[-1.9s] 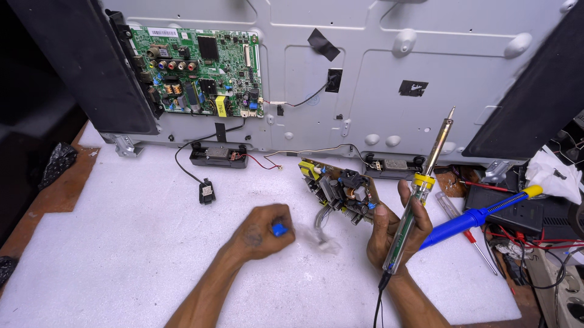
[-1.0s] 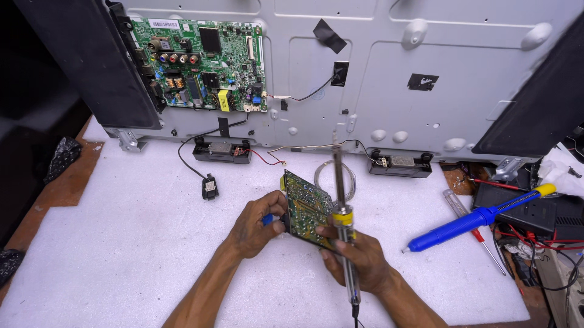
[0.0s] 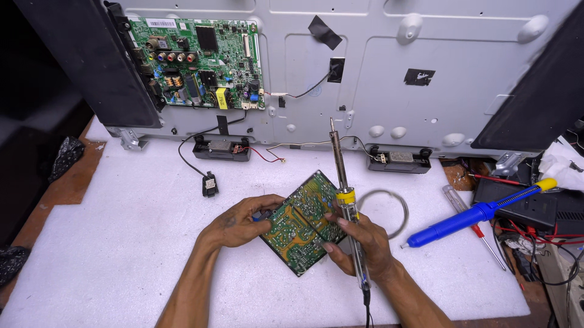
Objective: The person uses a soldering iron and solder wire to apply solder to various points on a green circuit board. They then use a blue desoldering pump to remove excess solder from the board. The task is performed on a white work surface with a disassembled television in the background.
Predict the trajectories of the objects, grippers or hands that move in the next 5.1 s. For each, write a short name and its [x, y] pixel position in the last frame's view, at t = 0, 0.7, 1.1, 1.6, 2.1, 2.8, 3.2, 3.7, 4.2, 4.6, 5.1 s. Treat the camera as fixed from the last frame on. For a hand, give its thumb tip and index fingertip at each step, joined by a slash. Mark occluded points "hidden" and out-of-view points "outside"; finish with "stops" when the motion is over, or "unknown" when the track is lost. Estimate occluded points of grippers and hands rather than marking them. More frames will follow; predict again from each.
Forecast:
soldering iron with yellow collar: [347, 200] [449, 181] [477, 204] [492, 233] [529, 284] [370, 194] [335, 202] [409, 198] [370, 194] [362, 200] [297, 203]
green circuit board with grey cable: [304, 222] [316, 226] [316, 230] [315, 230] [318, 227] [314, 237] [323, 234] stops
blue desoldering pump with yellow cap: [481, 212] [481, 212] [481, 212] [477, 218] [493, 232] [329, 170] [288, 184] [231, 202] [278, 227] [277, 236] [277, 245]
left hand: [269, 225]/[288, 204] [279, 216]/[296, 197] [281, 224]/[291, 208] [277, 213]/[291, 194] [284, 205]/[297, 193] [295, 206]/[303, 189] [302, 218]/[304, 193] [244, 218]/[247, 215] [280, 206]/[259, 219] [286, 212]/[273, 221] [292, 220]/[282, 233]
right hand: [326, 243]/[341, 225] [413, 212]/[428, 200] [416, 226]/[458, 206] [433, 247]/[485, 224] [441, 286]/[502, 286] [327, 229]/[350, 217] [309, 238]/[322, 224] [384, 237]/[393, 224] [402, 239]/[382, 225] [352, 285]/[363, 234] [287, 267]/[293, 237]

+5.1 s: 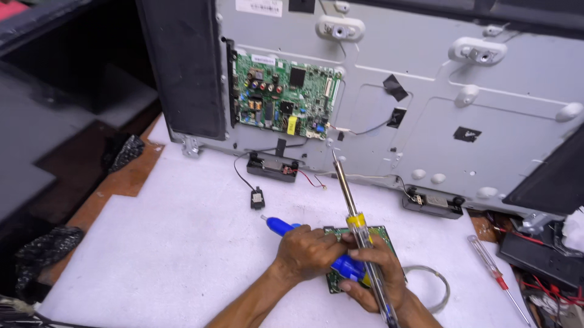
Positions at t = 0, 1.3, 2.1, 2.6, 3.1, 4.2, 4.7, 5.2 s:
soldering iron with yellow collar: [358, 226] [440, 239] [463, 240] [471, 261] [459, 277] [467, 256] [458, 253] [471, 260]
blue desoldering pump with yellow cap: [338, 261] [337, 226] [337, 231] [320, 206] [325, 220] [337, 229] stops
left hand: [344, 242]/[332, 252] [340, 253]/[339, 212] [339, 246]/[333, 212] [324, 217]/[310, 199] [331, 233]/[317, 216] [338, 247]/[332, 224] stops
right hand: [342, 283]/[354, 256] [442, 256]/[450, 235] [465, 254]/[472, 236] [488, 270]/[479, 260] [474, 287]/[466, 274] [477, 272]/[479, 258] [469, 270]/[471, 254] [484, 274]/[485, 261]

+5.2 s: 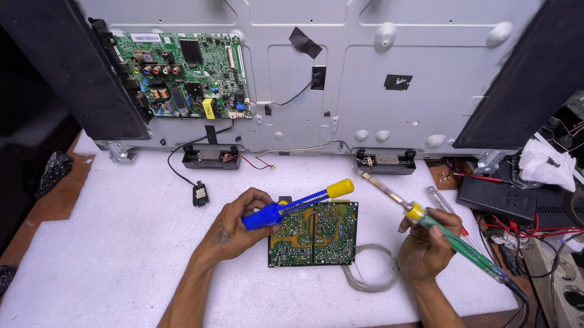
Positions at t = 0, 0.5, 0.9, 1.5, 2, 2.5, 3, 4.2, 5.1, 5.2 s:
soldering iron with yellow collar: [421, 216] [426, 210] [424, 210] [423, 210] [421, 211] [388, 232] [364, 238] [361, 240] [349, 250] [348, 249]
green circuit board with grey cable: [312, 234] [320, 245] [321, 248] [326, 248] [313, 219] [311, 217] stops
blue desoldering pump with yellow cap: [270, 214] [265, 245] [264, 242] [266, 247] [269, 208] [273, 192] [271, 193] [275, 199] [274, 194] [274, 193]
left hand: [279, 231]/[272, 209] [284, 248]/[276, 236] [285, 246]/[276, 235] [286, 251]/[289, 232] [282, 215]/[275, 207] [277, 209]/[272, 206] [275, 209]/[267, 210] [273, 222]/[258, 216] [271, 217]/[262, 211] [272, 215]/[267, 205]
right hand: [433, 228]/[435, 214] [441, 225]/[440, 209] [438, 224]/[436, 208] [437, 225]/[436, 209] [434, 226]/[432, 210] [398, 245]/[397, 229] [370, 244]/[368, 232] [368, 245]/[362, 235] [350, 257]/[349, 248] [348, 255]/[351, 247]

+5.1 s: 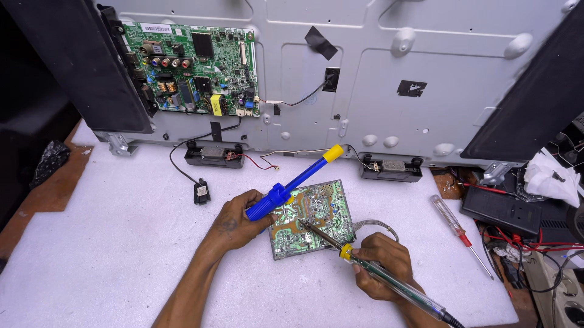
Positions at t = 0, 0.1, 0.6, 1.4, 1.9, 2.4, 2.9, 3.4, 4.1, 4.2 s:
soldering iron with yellow collar: [354, 257] [353, 255] [353, 253] [354, 253] [357, 253] [458, 268] [395, 287] [425, 235] [373, 239] [372, 238]
blue desoldering pump with yellow cap: [277, 195] [278, 194] [278, 195] [279, 197] [271, 194] [311, 254] outside [297, 273] [268, 159] [262, 163]
left hand: [274, 219]/[265, 212] [275, 217]/[270, 206] [276, 217]/[269, 200] [276, 219]/[270, 197] [266, 213]/[260, 187] [295, 247]/[286, 240] outside/[309, 326] [308, 291]/[294, 257] [287, 159]/[263, 147] [280, 160]/[263, 143]
right hand: [355, 263]/[355, 255] [353, 261]/[357, 253] [355, 260]/[356, 251] [357, 259]/[357, 248] [360, 260]/[359, 251] [465, 295]/[480, 270] [414, 321]/[408, 285] [435, 251]/[434, 231] [371, 243]/[375, 233] [370, 242]/[372, 232]

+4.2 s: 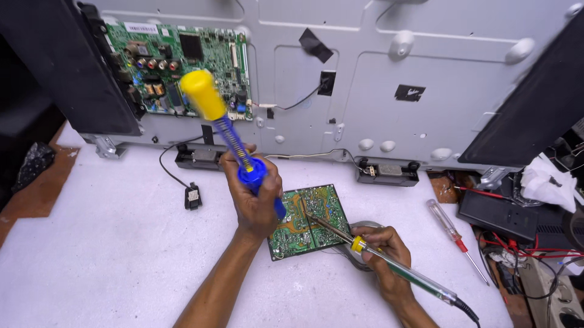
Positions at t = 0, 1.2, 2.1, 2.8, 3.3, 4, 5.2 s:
soldering iron with yellow collar: [367, 248] [352, 260] [347, 263] [345, 263] [347, 257] [343, 261] [348, 260]
blue desoldering pump with yellow cap: [253, 174] [244, 181] [253, 184] stops
left hand: [271, 171]/[253, 153] [243, 190]/[258, 167] [253, 196]/[265, 171] stops
right hand: [365, 252]/[367, 241] [354, 264]/[355, 254] [346, 268]/[347, 257] [345, 270]/[346, 260] [343, 263]/[345, 253] [341, 269]/[343, 257] [347, 265]/[348, 253]

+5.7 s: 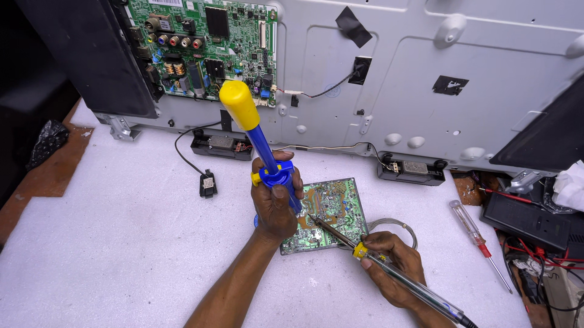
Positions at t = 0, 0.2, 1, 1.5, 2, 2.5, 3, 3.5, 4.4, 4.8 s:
soldering iron with yellow collar: [367, 255] [366, 255] [365, 256] [365, 255] [367, 257] [376, 253] [448, 245] [422, 303] [403, 254] [376, 226]
blue desoldering pump with yellow cap: [276, 173] [277, 174] [275, 164] [270, 168] [281, 179] [283, 195] [324, 249] [321, 308] [317, 256] [270, 156]
left hand: [278, 187]/[288, 161] [280, 187]/[290, 161] [258, 185]/[284, 139] [267, 188]/[273, 152] [283, 203]/[284, 165] [278, 224]/[285, 172] [328, 246]/[334, 235] [320, 301]/[336, 291] [317, 242]/[326, 242] [279, 170]/[273, 131]
right hand: [365, 262]/[366, 248] [364, 262]/[365, 248] [361, 262]/[364, 249] [361, 262]/[365, 249] [364, 263]/[367, 252] [376, 259]/[377, 246] [455, 260]/[463, 247] outside/[431, 301] [410, 271]/[408, 248] [372, 230]/[376, 215]

